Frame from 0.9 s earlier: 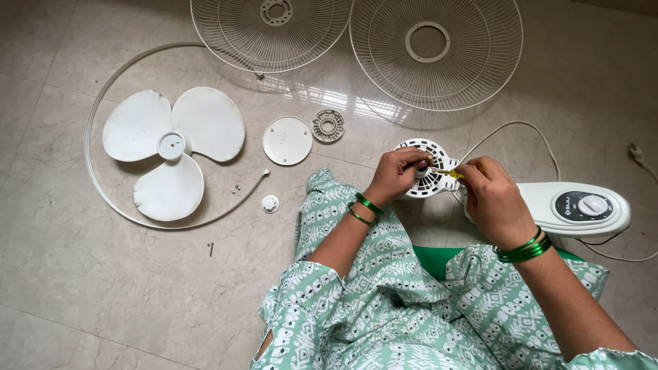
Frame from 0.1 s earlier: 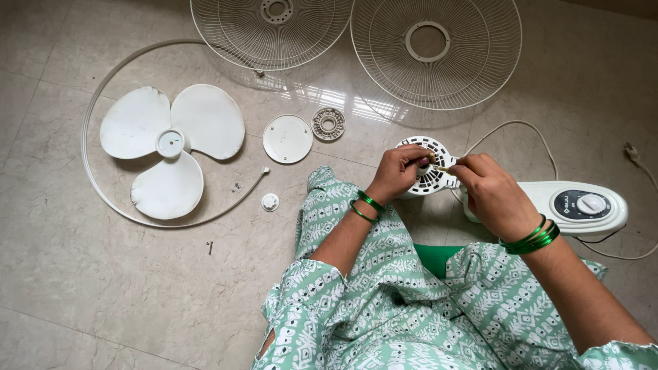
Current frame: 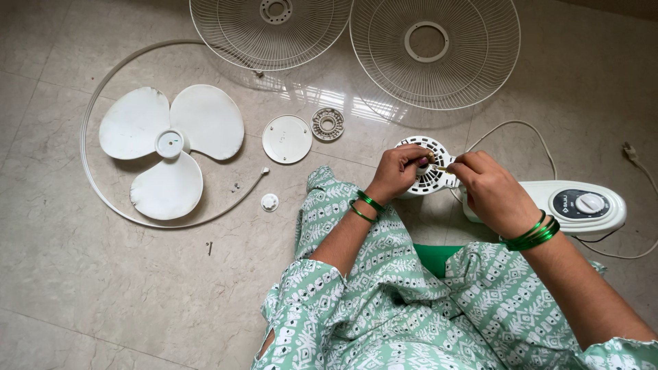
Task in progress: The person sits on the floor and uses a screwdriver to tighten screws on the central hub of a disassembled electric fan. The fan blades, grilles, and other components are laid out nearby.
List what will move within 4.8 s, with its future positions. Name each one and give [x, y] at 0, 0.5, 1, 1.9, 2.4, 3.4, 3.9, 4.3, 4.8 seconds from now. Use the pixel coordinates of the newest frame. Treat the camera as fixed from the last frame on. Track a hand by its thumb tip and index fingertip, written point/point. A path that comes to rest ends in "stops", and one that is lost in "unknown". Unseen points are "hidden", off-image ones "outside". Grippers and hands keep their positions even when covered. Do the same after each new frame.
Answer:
yellow-handled screwdriver: [448, 170] [449, 163] [453, 161] [446, 157] [449, 160] [464, 161] [450, 157] [446, 163] [461, 161]
right hand: [471, 184]/[450, 168] [457, 163]/[460, 153] [453, 150]/[469, 145] [444, 160]/[457, 159] [464, 157]/[454, 148] [454, 163]/[475, 146] [453, 161]/[455, 149] [443, 166]/[462, 152] [470, 167]/[472, 160]

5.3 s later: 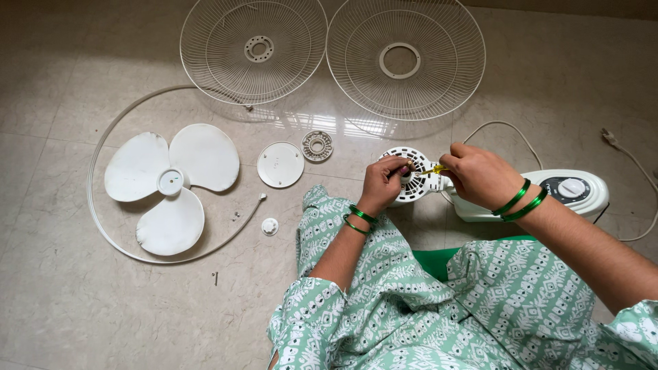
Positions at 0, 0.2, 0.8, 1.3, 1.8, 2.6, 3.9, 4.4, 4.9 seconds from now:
yellow-handled screwdriver: [437, 169] [436, 169] [417, 164] [419, 167] [435, 166] [439, 164] [430, 165] [444, 163] [461, 152]
left hand: [401, 170]/[411, 164] [401, 169]/[411, 164] [398, 172]/[410, 163] [399, 171]/[412, 163] [400, 171]/[412, 164] [402, 172]/[412, 167] [403, 175]/[415, 171] [399, 176]/[412, 167] [410, 185]/[407, 172]
right hand: [445, 174]/[446, 168] [445, 176]/[447, 170] [424, 157]/[425, 144] [428, 171]/[420, 157] [425, 166]/[437, 152] [445, 165]/[440, 141] [426, 156]/[434, 148] [444, 164]/[452, 147] [465, 152]/[480, 137]

